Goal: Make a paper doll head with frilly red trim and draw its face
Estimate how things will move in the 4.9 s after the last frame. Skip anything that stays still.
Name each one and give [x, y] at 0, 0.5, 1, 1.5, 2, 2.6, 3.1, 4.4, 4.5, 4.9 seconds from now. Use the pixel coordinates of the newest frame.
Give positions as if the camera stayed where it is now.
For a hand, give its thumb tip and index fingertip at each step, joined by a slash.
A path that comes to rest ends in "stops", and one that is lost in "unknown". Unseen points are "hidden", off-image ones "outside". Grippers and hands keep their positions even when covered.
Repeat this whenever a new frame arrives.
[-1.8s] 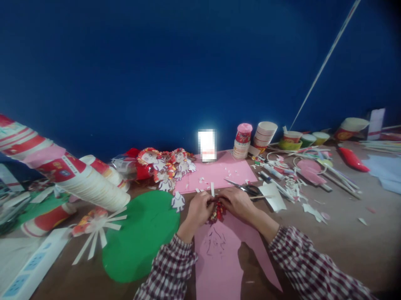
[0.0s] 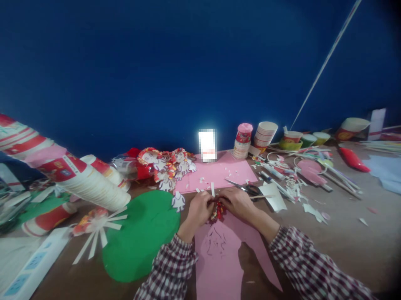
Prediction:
thin wooden skewer: [253, 197] [251, 191] [250, 192] [250, 187] [254, 184] [256, 188] [256, 190] [252, 191] stops
left hand: [212, 202]/[215, 203] [211, 199]/[214, 198] [212, 201]/[213, 201] [211, 201]/[213, 199] [209, 195]/[210, 191] [210, 184]/[205, 192] [213, 186]/[211, 189] [201, 183]/[199, 179] [201, 183]/[200, 179] [212, 193]/[212, 188]
right hand: [222, 198]/[219, 198] [220, 197]/[219, 197] [220, 200]/[218, 199] [222, 196]/[222, 197] [228, 190]/[226, 190] [228, 189]/[226, 190] [226, 189]/[224, 188] [224, 192]/[223, 192] stops

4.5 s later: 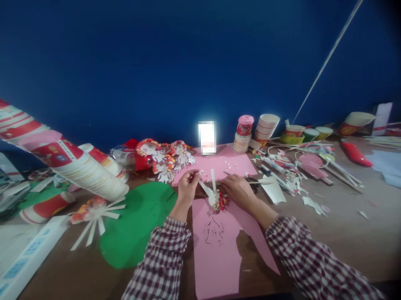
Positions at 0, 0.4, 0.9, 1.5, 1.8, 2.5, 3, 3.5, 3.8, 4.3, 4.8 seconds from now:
paper cup cutout with red frilly trim: [216, 199] [215, 202] [216, 202] [217, 203] [214, 203] [215, 200] [215, 204] [215, 212] stops
left hand: [200, 174]/[198, 171] [210, 184]/[211, 180] [211, 186]/[210, 178] [212, 184]/[211, 176] [207, 178]/[203, 171] [209, 179]/[210, 179] [211, 180]/[211, 183] [211, 186]/[213, 183] [213, 185]/[215, 182] [215, 185]/[216, 181] [216, 182]/[216, 181]

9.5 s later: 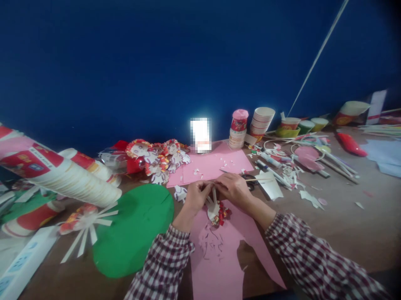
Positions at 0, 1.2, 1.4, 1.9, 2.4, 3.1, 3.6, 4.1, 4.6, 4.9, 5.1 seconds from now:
left hand: [213, 184]/[215, 188] [212, 183]/[214, 188] [212, 184]/[214, 187] [213, 186]/[213, 183] [211, 183]/[210, 178] [212, 183]/[214, 188] [213, 186]/[212, 182] [214, 184]/[212, 180] [212, 183]/[213, 191] [212, 184]/[214, 189] [213, 184]/[214, 187]

